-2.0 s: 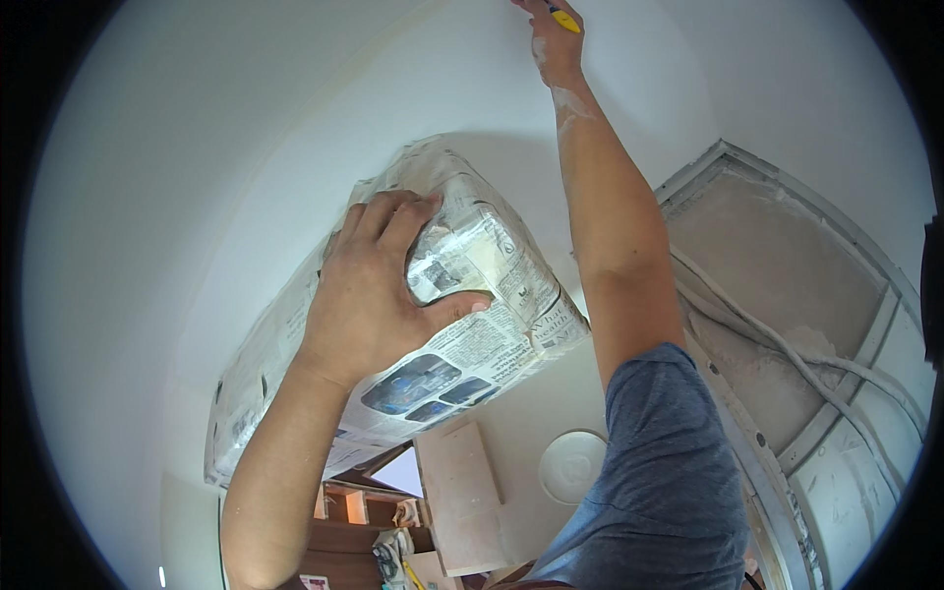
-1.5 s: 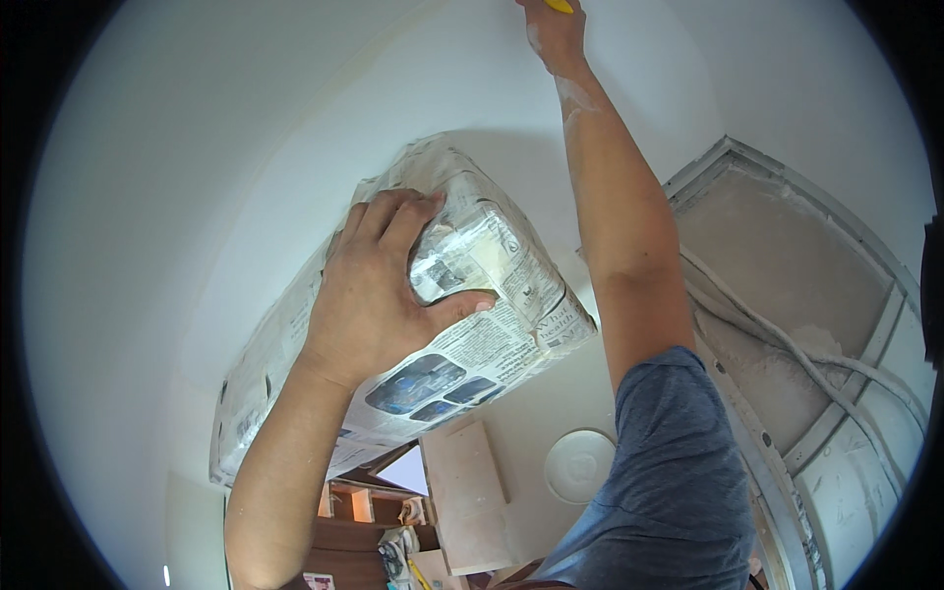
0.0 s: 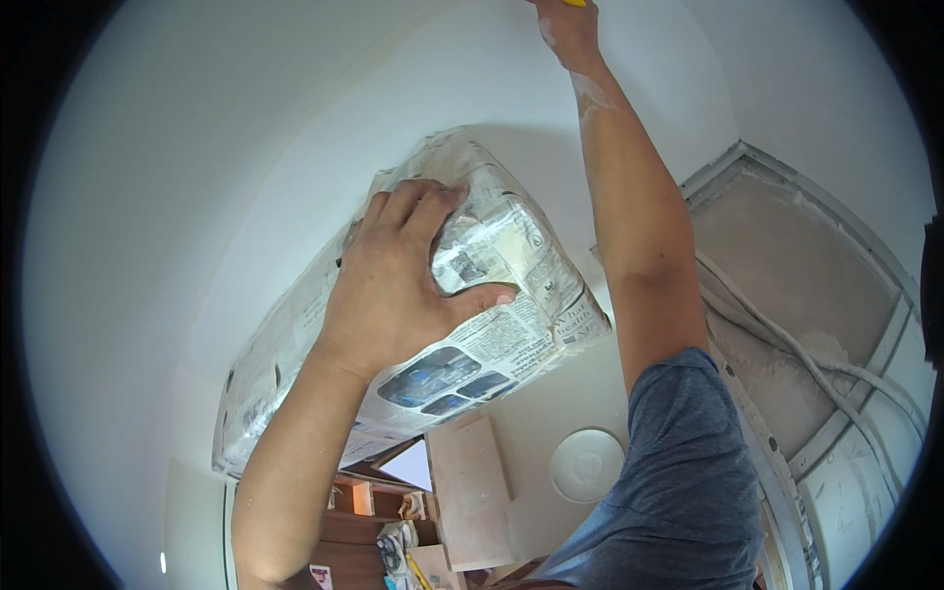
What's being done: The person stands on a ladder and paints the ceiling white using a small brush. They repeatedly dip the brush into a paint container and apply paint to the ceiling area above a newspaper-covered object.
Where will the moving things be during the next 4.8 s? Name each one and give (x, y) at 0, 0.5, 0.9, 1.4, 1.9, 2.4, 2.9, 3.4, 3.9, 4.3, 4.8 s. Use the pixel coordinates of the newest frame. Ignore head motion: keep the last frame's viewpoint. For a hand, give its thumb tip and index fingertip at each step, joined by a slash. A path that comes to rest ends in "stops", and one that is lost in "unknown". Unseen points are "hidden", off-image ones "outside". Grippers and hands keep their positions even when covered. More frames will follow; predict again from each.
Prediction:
small paintbrush with yellow and blue handle: (572, 1) (568, 3) (562, 3) (555, 3) (549, 2) (541, 4) (537, 5) (530, 5) (523, 5) (518, 6) (513, 6)
right hand: outside outside outside outside outside outside outside outside outside (489, 0)/(482, 1) (486, 2)/(478, 5)

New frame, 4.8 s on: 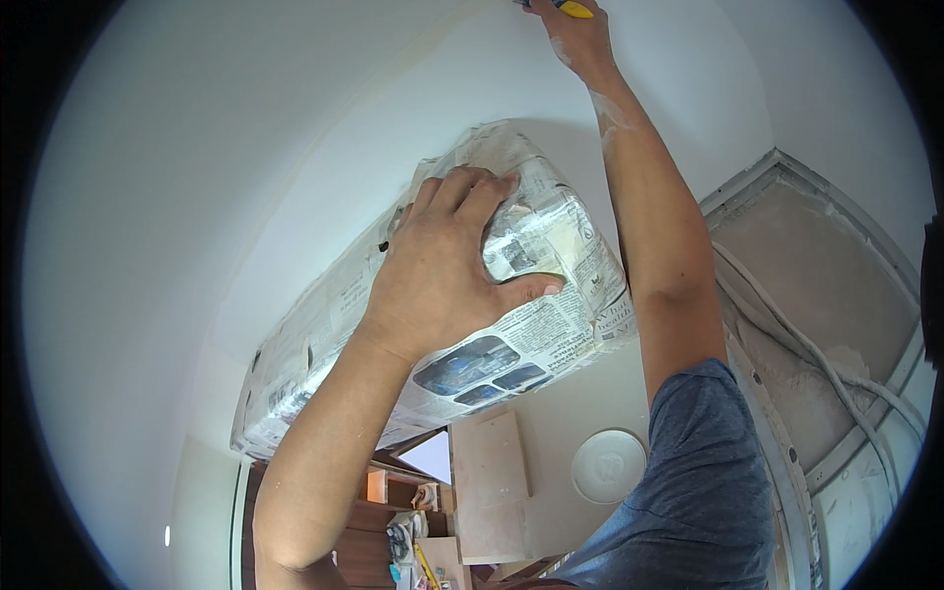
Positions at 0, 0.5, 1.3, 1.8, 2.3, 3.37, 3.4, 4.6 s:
small paintbrush with yellow and blue handle: (558, 3) (554, 3) (547, 4) (543, 6) (540, 8) (578, 10) (580, 9) (607, 5)
right hand: outside/(522, 1) outside/(518, 2) (518, 2)/(512, 5) (515, 5)/(510, 8) (515, 7)/(507, 10) (557, 6)/(545, 1) (560, 5)/outside outside

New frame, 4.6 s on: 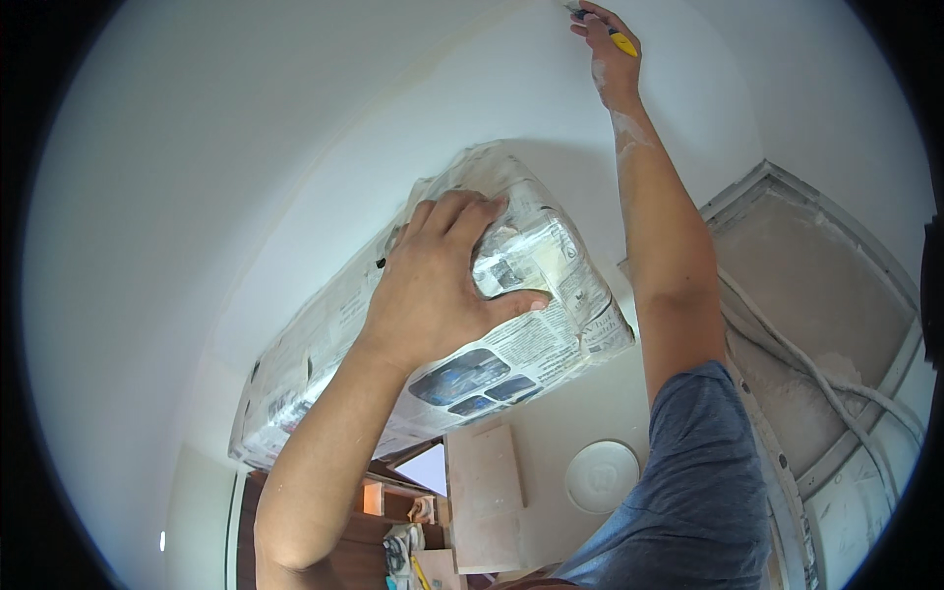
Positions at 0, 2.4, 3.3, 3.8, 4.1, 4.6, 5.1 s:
small paintbrush with yellow and blue handle: (597, 25) (610, 478) (570, 490) (636, 523) (573, 331) (355, 179) (347, 163)
left hand: (539, 305)/(496, 203) outside outside (423, 577)/(421, 558) (297, 337)/(300, 337) (316, 332)/(318, 341) (315, 330)/(314, 341)
right hand: (585, 14)/(576, 3) (600, 480)/(594, 474) (563, 498)/(558, 492) (600, 497)/(591, 481) (587, 384)/(614, 326) (347, 192)/(352, 170) (350, 177)/(346, 154)

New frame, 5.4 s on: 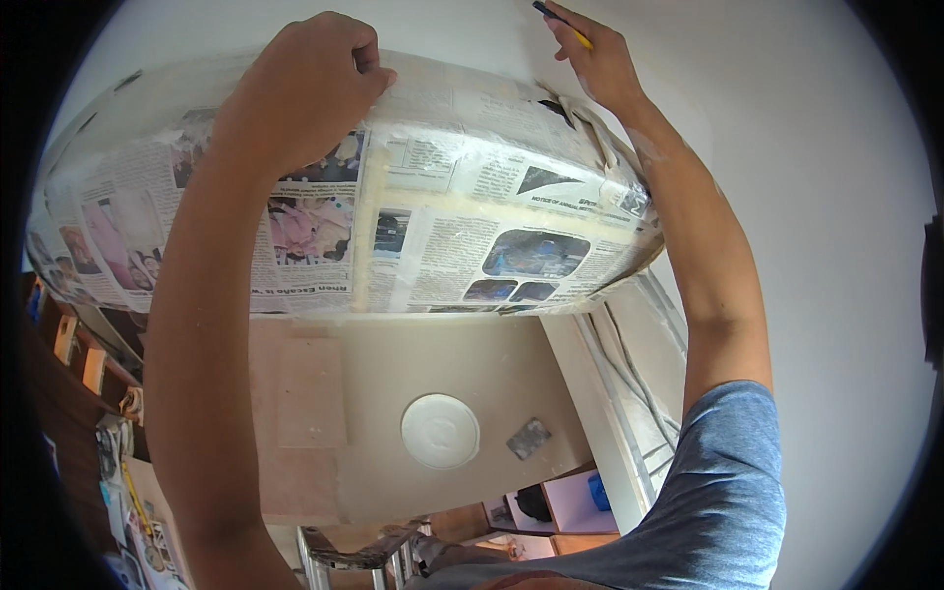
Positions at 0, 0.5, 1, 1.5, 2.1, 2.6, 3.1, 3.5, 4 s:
small paintbrush with yellow and blue handle: (555, 18) (574, 25) (596, 36) (588, 35) outside outside (527, 8) (600, 47) (662, 86)
left hand: (385, 71)/(346, 75) (384, 70)/(346, 71) (381, 74)/(344, 80) (380, 78)/(354, 85) (383, 82)/(363, 85) (380, 84)/(361, 91) (383, 79)/(360, 82) (381, 74)/(354, 76) (383, 78)/(350, 84)
right hand: (554, 22)/(550, 8) (574, 27)/(571, 17) (600, 41)/(599, 35) (582, 36)/(586, 26) (500, 4)/outside outside (523, 12)/(525, 0) (597, 47)/(597, 37) (661, 88)/(660, 83)

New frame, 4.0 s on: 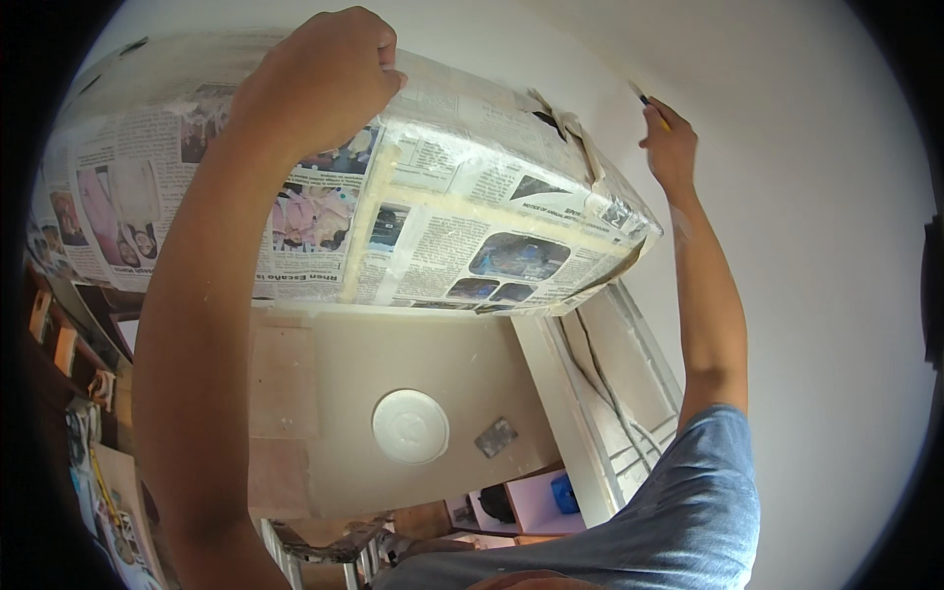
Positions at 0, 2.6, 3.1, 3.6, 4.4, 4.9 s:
small paintbrush with yellow and blue handle: (651, 106) (512, 417) (516, 419) (517, 416) (649, 350) (678, 213)
right hand: (649, 108)/(648, 103) (517, 427)/(509, 414) (522, 435)/(510, 417) (519, 425)/(511, 409) (668, 347)/(649, 342) (686, 219)/(685, 208)

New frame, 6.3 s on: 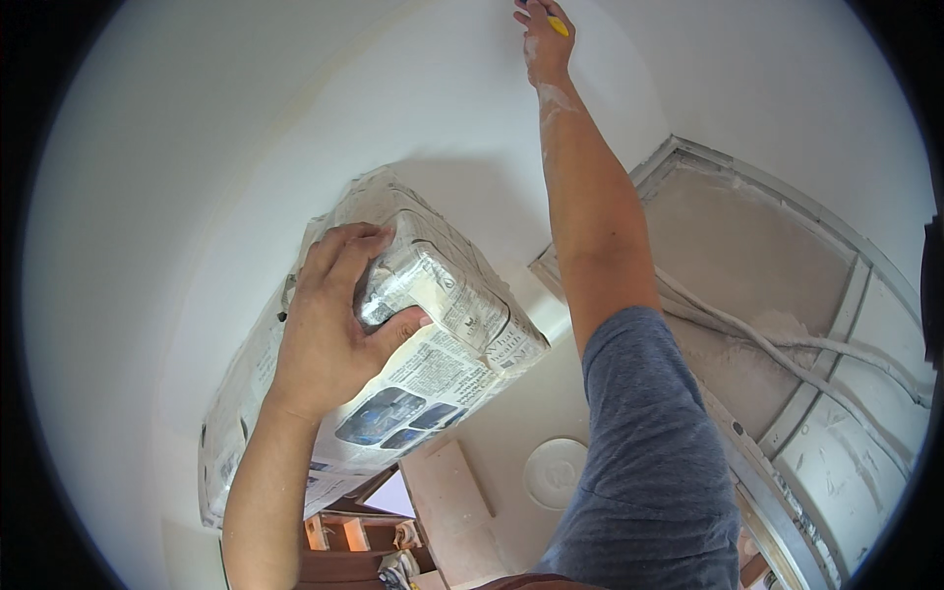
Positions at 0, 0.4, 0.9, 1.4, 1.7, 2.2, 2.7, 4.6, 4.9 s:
right hand: (530, 0)/outside outside outside outside outside outside outside outside outside

